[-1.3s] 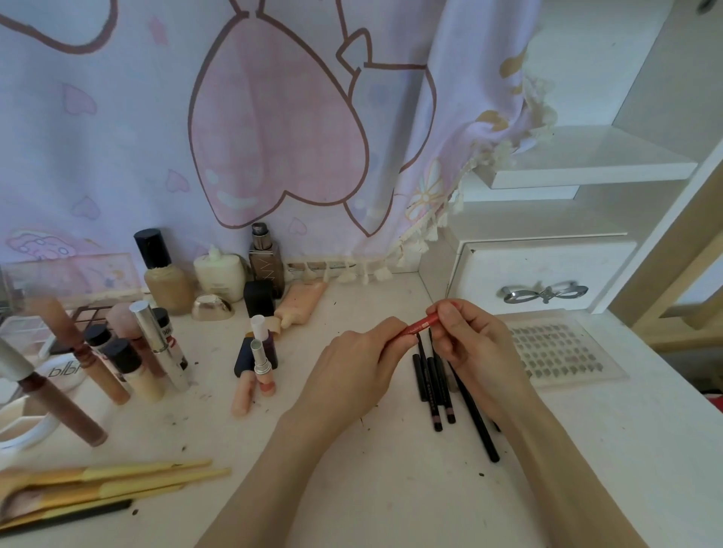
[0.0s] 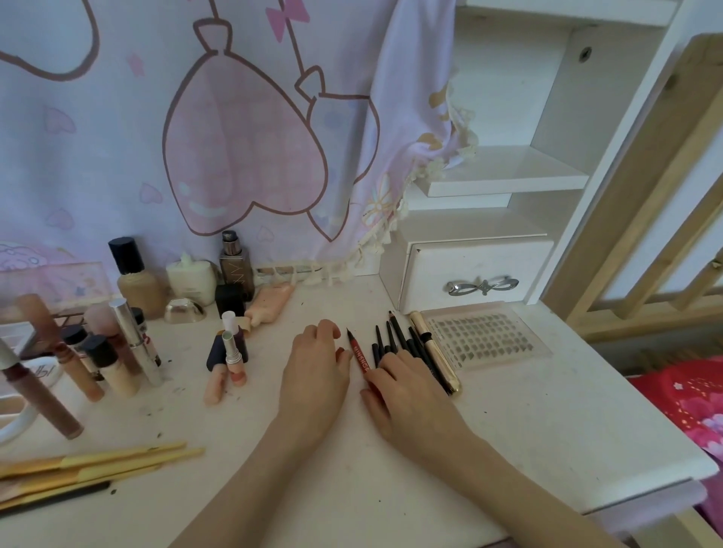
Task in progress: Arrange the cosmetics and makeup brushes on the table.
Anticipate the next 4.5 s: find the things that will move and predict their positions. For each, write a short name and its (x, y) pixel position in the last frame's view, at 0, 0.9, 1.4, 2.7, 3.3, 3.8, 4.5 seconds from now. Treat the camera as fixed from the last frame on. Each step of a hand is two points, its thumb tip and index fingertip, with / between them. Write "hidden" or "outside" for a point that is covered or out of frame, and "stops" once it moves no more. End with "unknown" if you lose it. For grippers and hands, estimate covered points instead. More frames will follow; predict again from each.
red eyeliner pen: (363, 364) (377, 355) stops
red eyeliner cap: hidden (367, 371) hidden (388, 364) hidden hidden hidden
clear false eyelash case: (483, 337) (483, 337) (482, 337) (567, 307) (521, 285) (529, 292) (560, 298)
left hand: (344, 342)/(338, 325) (355, 358)/(368, 355) (435, 344)/(441, 324) (528, 316)/(538, 312) (479, 274)/(448, 240) (502, 294)/(493, 278) (531, 321)/(557, 300)
right hand: (366, 385)/(374, 390) (394, 382)/(382, 370) (486, 352)/(474, 329) (563, 298)/(558, 287) (559, 304)/(558, 295) (555, 298)/(553, 289) (540, 305)/(575, 263)

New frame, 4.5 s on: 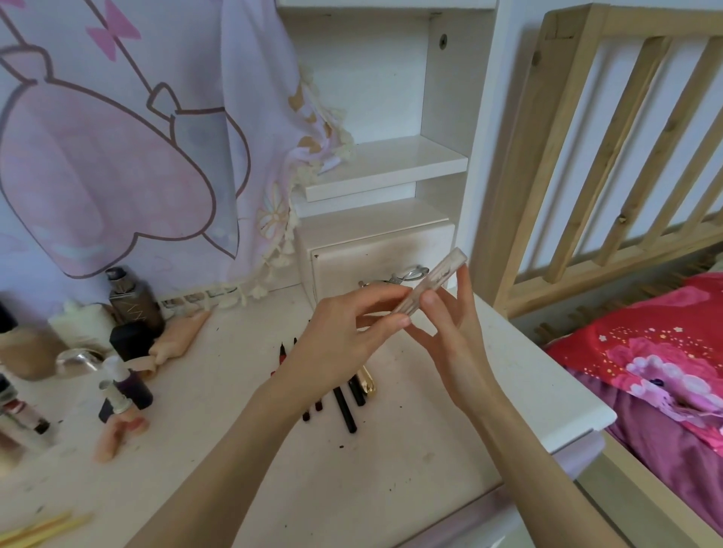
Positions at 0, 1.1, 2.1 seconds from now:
clear false eyelash case: (429, 285) (434, 339) (423, 345)
left hand: (409, 312)/(426, 288) (392, 270)/(407, 242) (392, 275)/(393, 258)
right hand: (415, 295)/(456, 246) (470, 339)/(492, 314) (425, 377)/(423, 324)

